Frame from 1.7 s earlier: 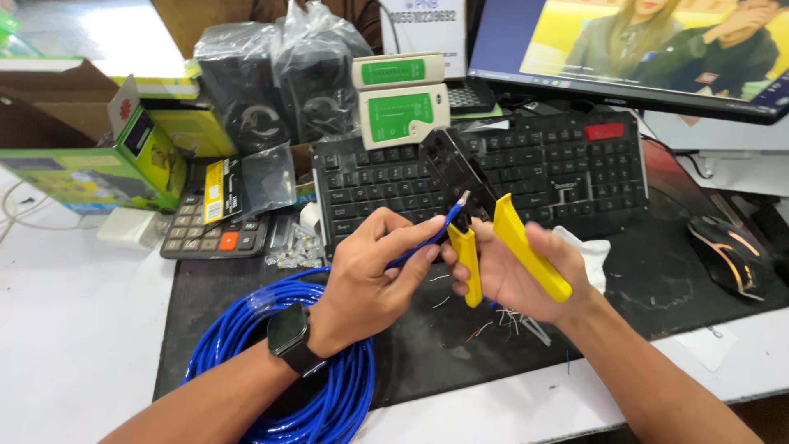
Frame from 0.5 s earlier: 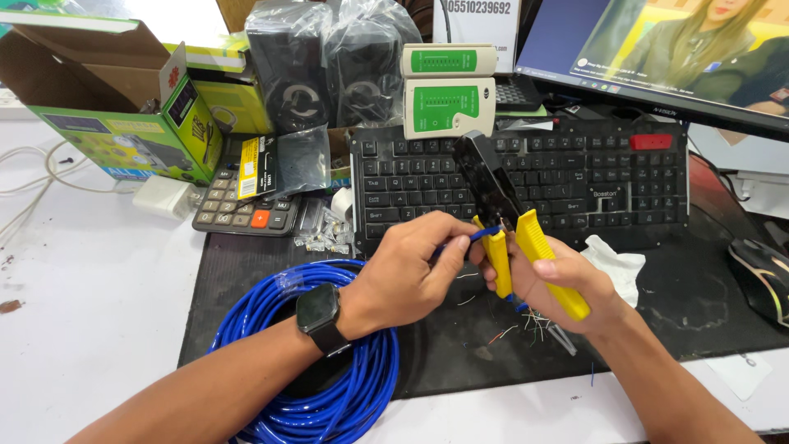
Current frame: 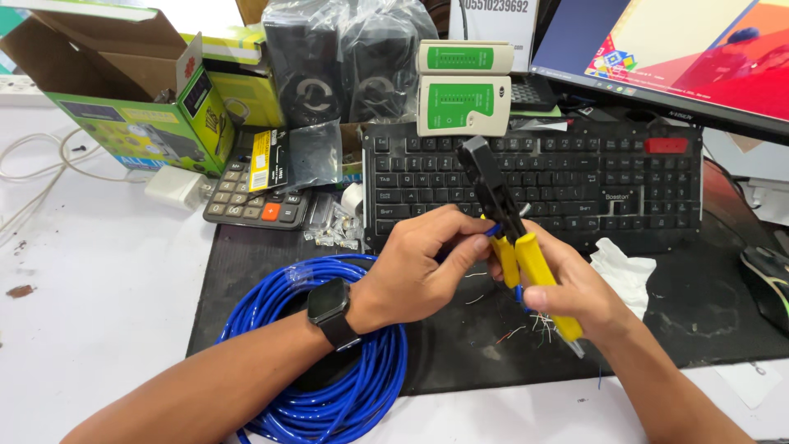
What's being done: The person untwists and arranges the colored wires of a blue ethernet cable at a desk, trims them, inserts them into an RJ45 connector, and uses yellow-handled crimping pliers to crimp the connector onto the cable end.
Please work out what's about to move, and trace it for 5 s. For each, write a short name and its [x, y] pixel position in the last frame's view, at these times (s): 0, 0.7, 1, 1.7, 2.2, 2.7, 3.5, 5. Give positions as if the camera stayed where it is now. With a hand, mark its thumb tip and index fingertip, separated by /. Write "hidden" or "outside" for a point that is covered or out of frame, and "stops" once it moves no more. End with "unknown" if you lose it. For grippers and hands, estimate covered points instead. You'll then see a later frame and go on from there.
yellow-handled crimping pliers: [508, 228] [488, 246] [481, 243] [477, 245] [477, 267] [480, 297] [522, 260] [434, 353]
blue ethernet cable: [492, 231] [501, 233] [494, 234] [488, 238] [493, 264] [498, 300] [451, 216] [491, 267]
left hand: [482, 245]/[487, 232] [463, 243]/[480, 225] [460, 241]/[472, 231] [455, 246]/[466, 239] [443, 270]/[464, 251] [457, 313]/[484, 281] [445, 221]/[447, 227] [478, 273]/[484, 268]
right hand: [534, 295]/[493, 238] [483, 310]/[504, 209] [478, 307]/[499, 212] [486, 298]/[504, 220] [507, 298]/[509, 227] [526, 303]/[510, 251] [550, 332]/[527, 223] [504, 276]/[501, 262]

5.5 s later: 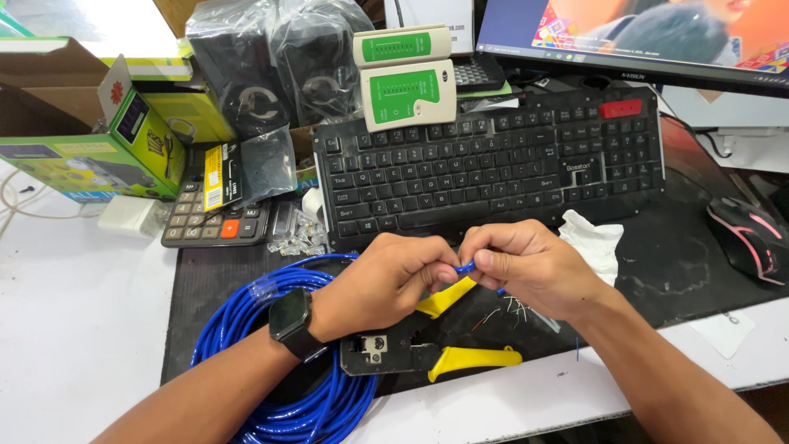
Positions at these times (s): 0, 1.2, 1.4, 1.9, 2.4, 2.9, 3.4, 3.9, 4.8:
blue ethernet cable: [464, 268] [451, 266] [447, 266] [449, 231] [438, 260] [452, 246] [427, 260] [453, 243] [456, 237]
left hand: [449, 271]/[451, 271] [440, 260]/[443, 252] [435, 253]/[443, 252] [433, 236]/[432, 243] [430, 245]/[429, 247] [444, 259]/[432, 270] [429, 232]/[422, 254] [436, 237]/[422, 264] [446, 252]/[458, 239]
right hand: [480, 259]/[471, 271] [468, 277]/[467, 273] [462, 267]/[457, 281] [468, 236]/[470, 219] [471, 278]/[458, 275] [470, 233]/[469, 237] [448, 276]/[445, 278] [481, 218]/[470, 248] [473, 222]/[466, 227]

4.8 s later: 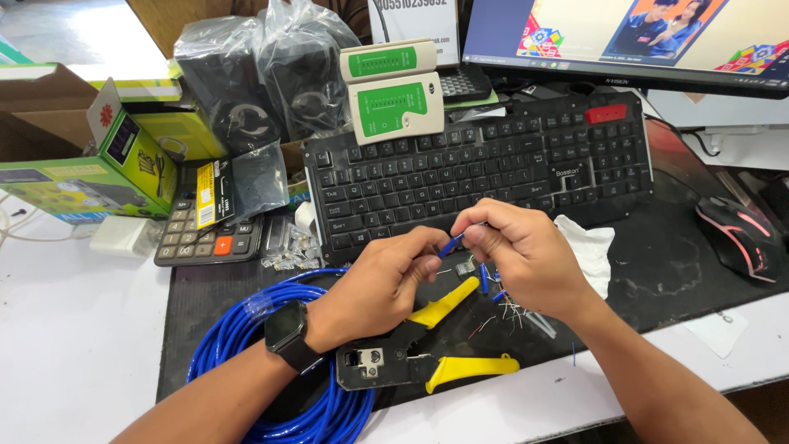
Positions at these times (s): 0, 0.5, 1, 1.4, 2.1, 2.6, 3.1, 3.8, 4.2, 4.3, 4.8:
yellow-handled crimping pliers: [413, 358] [413, 358] [413, 358] [412, 354] [488, 199] [476, 215] [464, 225] [456, 241] [442, 263] [443, 268] [440, 281]
blue ethernet cable: [450, 245] [450, 252] [421, 211] [430, 205] [450, 223] [452, 224] [446, 238] [464, 221] [465, 253] [466, 262] [458, 278]
left hand: [441, 261]/[451, 247] [442, 263]/[441, 262] [417, 224]/[417, 241] [421, 229]/[423, 216] [438, 242]/[431, 230] [445, 244]/[441, 230] [449, 246]/[444, 242] [442, 236]/[436, 238] [421, 262]/[443, 254] [418, 275]/[438, 265] [431, 304]/[437, 284]
right hand: [467, 230]/[459, 235] [461, 243]/[455, 253] [483, 424]/[428, 316] [477, 376]/[430, 298] [553, 218]/[484, 218] [526, 252]/[459, 240] [518, 266]/[456, 252] [477, 307]/[460, 218] [474, 307]/[470, 210] [481, 305]/[470, 217] [492, 303]/[466, 233]

